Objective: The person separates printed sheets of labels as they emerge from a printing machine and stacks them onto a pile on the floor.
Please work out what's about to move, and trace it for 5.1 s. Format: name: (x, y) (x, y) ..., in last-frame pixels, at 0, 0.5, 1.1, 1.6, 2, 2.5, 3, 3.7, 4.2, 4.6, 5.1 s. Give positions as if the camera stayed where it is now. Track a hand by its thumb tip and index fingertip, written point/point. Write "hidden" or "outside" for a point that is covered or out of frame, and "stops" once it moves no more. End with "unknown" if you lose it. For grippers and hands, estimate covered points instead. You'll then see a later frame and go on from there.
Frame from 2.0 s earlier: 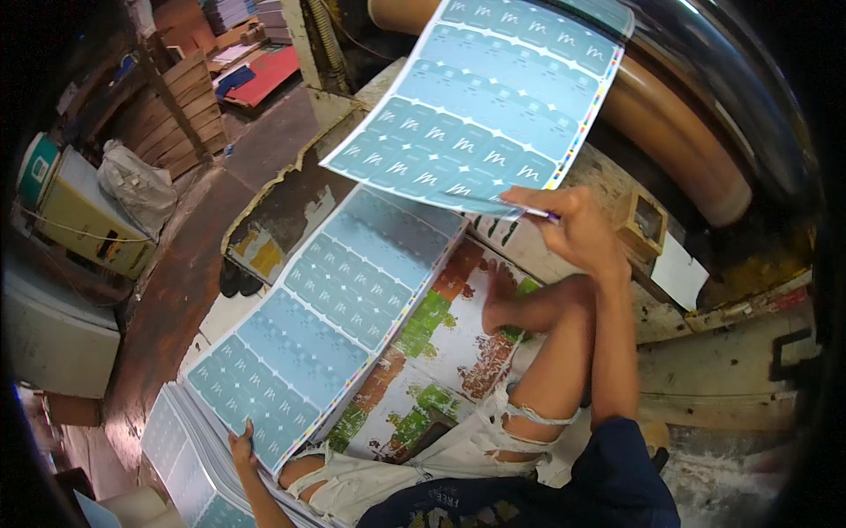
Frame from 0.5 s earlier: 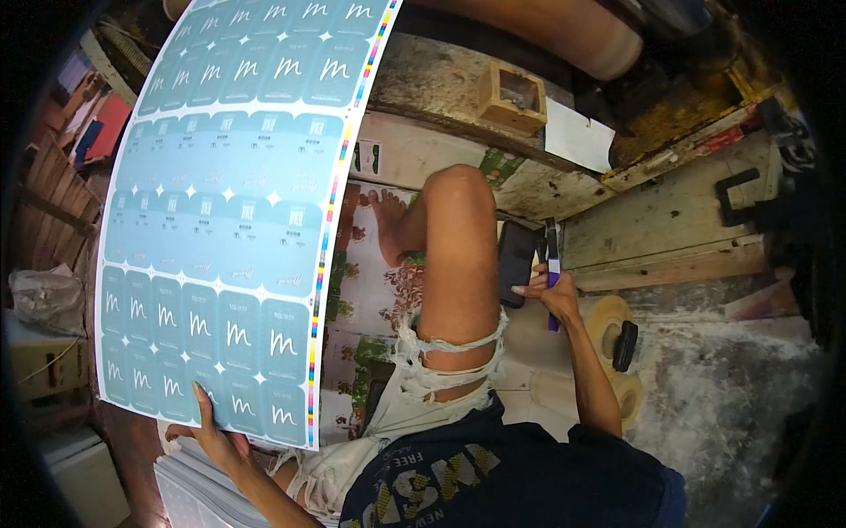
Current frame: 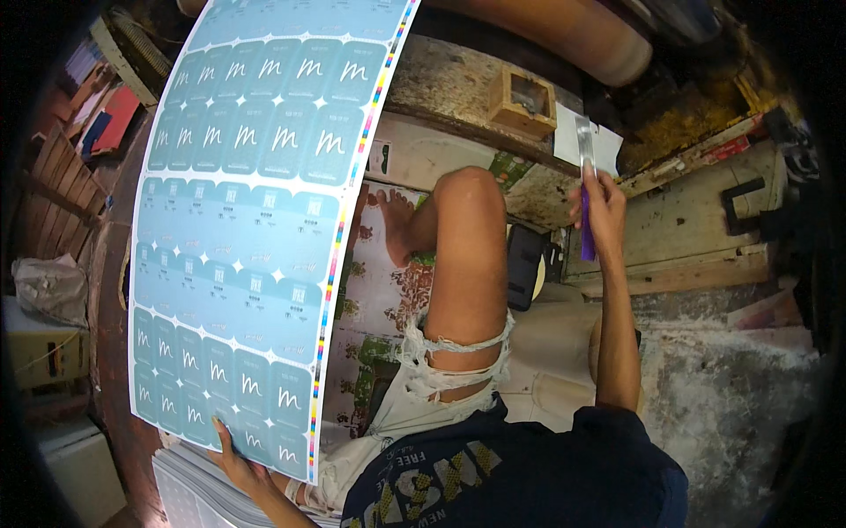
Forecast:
purple-handled knife: (586, 189) (478, 72) (427, 13) (371, 39) (375, 85) (333, 191) (585, 156) (573, 208) (563, 241) (588, 186) (460, 3)
blue printed label sheet: (251, 185) (241, 225) (212, 264) (242, 306) (238, 323) (242, 304) (254, 328) hidden hidden hidden hidden
blue printed label sheet: hidden outside outside (309, 23) (330, 20) (299, 60) (289, 88) (260, 95) (252, 146) (251, 184) (245, 185)
left hand: (216, 422)/(213, 413) (224, 459)/(217, 455) (229, 486)/(218, 486) (246, 491)/(236, 494) (220, 468)/(213, 471) (196, 386)/(177, 387) (211, 212)/(205, 196) (183, 293)/(181, 289) (210, 399)/(203, 388) (221, 430)/(211, 418) (221, 440)/(198, 429)
right hand: (588, 169)/(582, 174) (478, 52)/(469, 50) (418, 35)/(427, 16) (404, 47)/(379, 37) (413, 87)/(379, 75) (404, 160)/(356, 134) (552, 173)/(564, 172) (546, 204)/(552, 208) (533, 239)/(542, 236) (591, 167)/(579, 174) outside

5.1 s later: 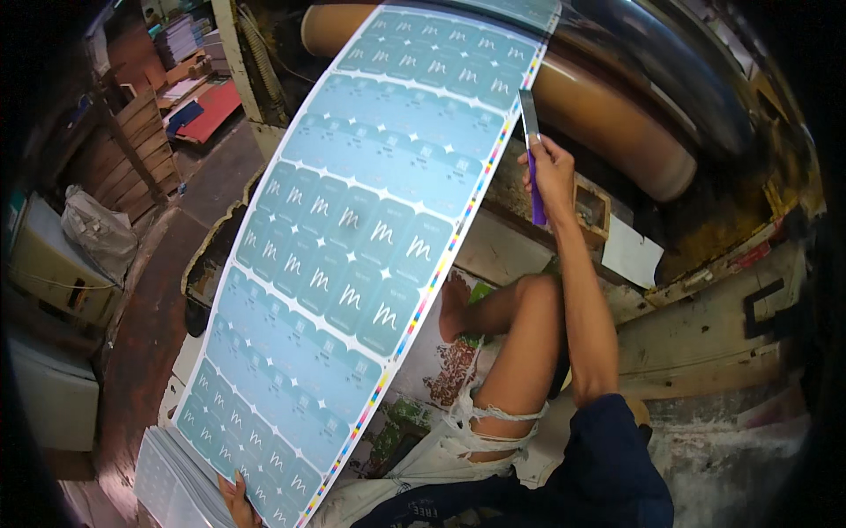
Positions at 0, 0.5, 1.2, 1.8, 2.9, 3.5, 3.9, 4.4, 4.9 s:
purple-handled knife: (533, 156) (512, 133) (465, 134) (211, 351) hidden (593, 100) (522, 137) (499, 112) (457, 201)
blue printed label sheet: (324, 290) (335, 312) (312, 345) (261, 398) (206, 464) (206, 464) hidden hidden hidden
blue printed label sheet: (449, 46) (443, 42) (442, 78) hidden hidden (325, 267) (329, 291) (330, 288) (306, 365)
blue printed label sheet: hidden hidden hidden hidden hidden outside (432, 50) (437, 52) (424, 149)
left hand: (239, 473)/(224, 456) (244, 490)/(235, 475) (233, 467)/(227, 464) (200, 500)/(179, 492) unknown
right hand: (534, 136)/(523, 140) (531, 130)/(516, 92) (478, 150)/(473, 148) (232, 394)/(258, 359) unknown

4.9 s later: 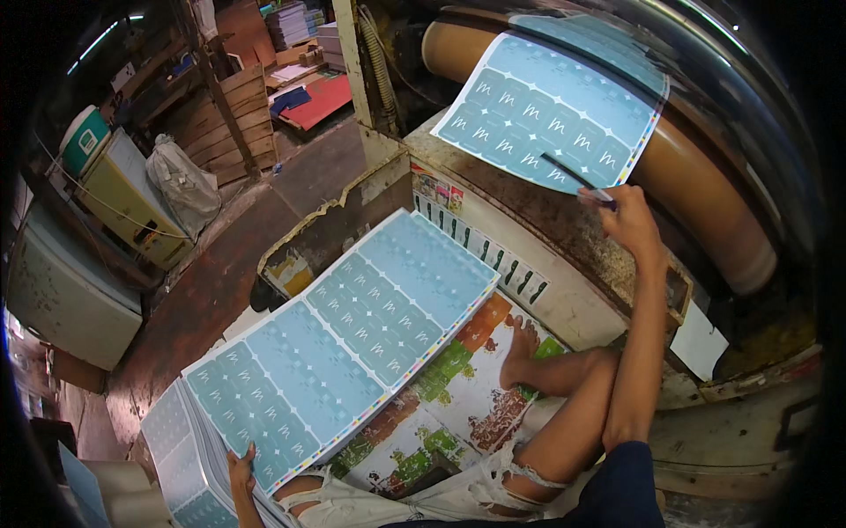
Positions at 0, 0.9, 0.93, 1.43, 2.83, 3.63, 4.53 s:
purple-handled knife: (582, 182) (519, 277) (520, 282) (493, 323) (653, 189) (644, 170) (557, 192)
blue printed label sheet: (344, 343) (368, 329) (375, 330) (337, 353) (337, 353) hidden hidden
blue printed label sheet: (555, 116) (521, 195) (527, 195) (542, 169) (471, 226) (440, 271) (335, 343)
blue printed label sheet: hidden hidden hidden hidden (582, 59) (571, 88) (535, 112)
left hand: (251, 449)/(243, 443) (345, 442)/(286, 416) (349, 443)/(288, 414) (435, 306)/(451, 301) (363, 393)/(348, 378) (306, 448)/(297, 427) (239, 442)/(231, 430)
right hand: (599, 211)/(584, 192) (543, 285)/(542, 287) (544, 290)/(543, 292) (529, 323)/(522, 324) (661, 171)/(651, 169) (647, 186)/(653, 154) (577, 214)/(571, 204)

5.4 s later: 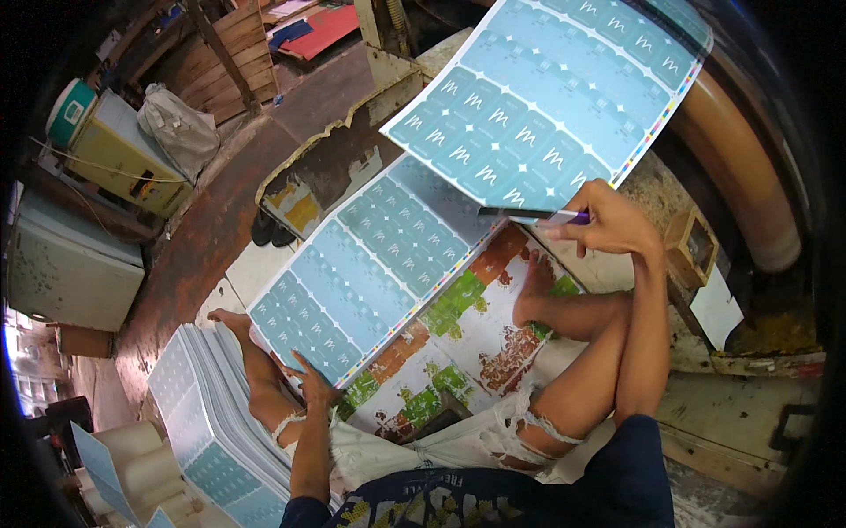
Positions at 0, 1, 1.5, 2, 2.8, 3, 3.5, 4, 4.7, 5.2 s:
purple-handled knife: (539, 215) (571, 158) (694, 137) (704, 113) (663, 110) (655, 113) (603, 143) (552, 180) (481, 259) (457, 318)
blue printed label sheet: (370, 264) (304, 331) (304, 331) (304, 331) hidden hidden hidden hidden hidden hidden
blue printed label sheet: (555, 106) (640, 51) (613, 85) (509, 136) (435, 216) (384, 261) (366, 285) (373, 266) (311, 296) (311, 296)
blue printed label sheet: hidden hidden hidden outside (614, 22) (605, 29) (590, 57) (551, 98) (511, 111) (550, 87)
left hand: (352, 388)/(289, 354) (433, 291)/(414, 272) (398, 327)/(381, 310) (334, 386)/(320, 365) (288, 434)/(274, 417) (264, 440)/(252, 427) (277, 396)/(265, 387) (335, 385)/(285, 363) (412, 302)/(392, 278) (405, 251)/(438, 242)
right hand: (553, 233)/(565, 233) (585, 185)/(581, 190) (691, 113)/(678, 121) (711, 90)/(699, 89) (680, 127)/(670, 93) (671, 141)/(661, 113) (624, 166)/(613, 155) (559, 199)/(560, 196) (500, 274)/(513, 272) (504, 315)/(508, 295)

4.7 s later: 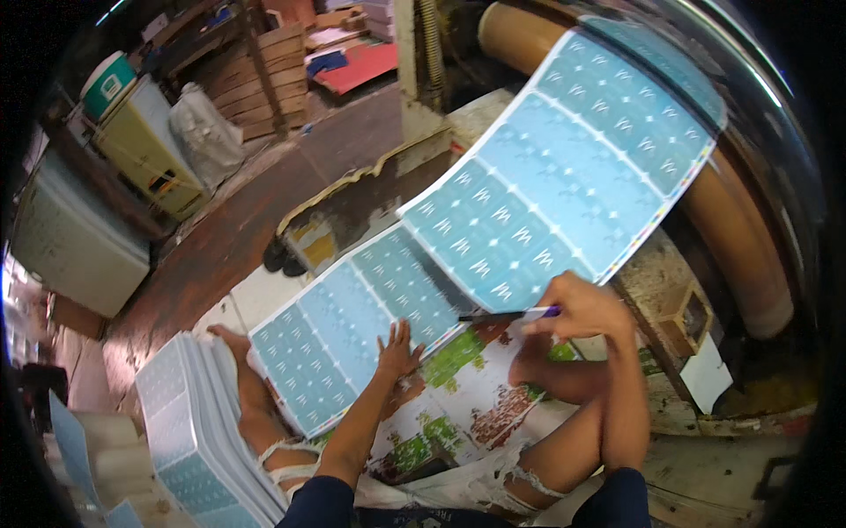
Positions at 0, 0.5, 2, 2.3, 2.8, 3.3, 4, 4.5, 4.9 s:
purple-handled knife: (516, 314) (491, 367) (698, 236) (704, 244) (677, 227) (625, 229) (593, 251) (551, 309) (511, 343)
blue printed label sheet: (562, 178) (646, 131) (794, 374) hidden (602, 308) (425, 345) (434, 318) (385, 342) (385, 342)
blue printed label sheet: hidden hidden (651, 96) (651, 105) (657, 127) (617, 152) (608, 168) (606, 190) (585, 197)
left hand: (427, 346)/(410, 319) (446, 297)/(475, 293) (314, 447)/(310, 424) (311, 457)/(307, 433) (289, 472)/(279, 451) (264, 438)/(260, 437) (323, 402)/(272, 398) (358, 429)/(302, 388) (469, 313)/(484, 313)
right hand: (532, 330)/(543, 329) (534, 368)/(539, 350) (706, 218)/(697, 212) (706, 227)/(694, 227) (693, 243)/(689, 201) (636, 252)/(630, 235) (602, 272)/(605, 275) (576, 324)/(584, 312) (545, 353)/(551, 342)

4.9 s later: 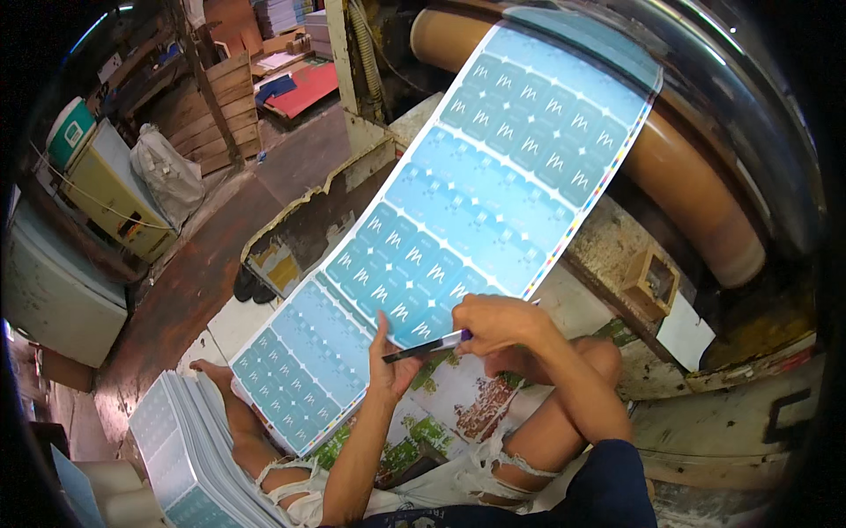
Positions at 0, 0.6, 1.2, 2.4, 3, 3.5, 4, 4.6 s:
purple-handled knife: (431, 346) (564, 192) (644, 140) (576, 193) (506, 240) (481, 285) (458, 328) (559, 186)
blue printed label sheet: (489, 198) (481, 207) (464, 215) (354, 325) (345, 329) (338, 329) (309, 355) (309, 355)
blue printed label sheet: hidden hidden (572, 53) (553, 126) (498, 150) (487, 178) (493, 183) (482, 194)
left hand: (396, 323)/(412, 320) (370, 373)/(360, 356) (347, 399)/(335, 382) (259, 433)/(250, 427) (275, 417)/(252, 414) (316, 433)/(266, 414) (392, 326)/(414, 318) (406, 337)/(403, 326)
right hand: (463, 351)/(471, 340) (556, 199)/(555, 208) (646, 121)/(640, 120) (595, 217)/(590, 201) (526, 252)/(517, 243) (491, 300)/(502, 298) (481, 337)/(494, 329) (557, 202)/(557, 206)

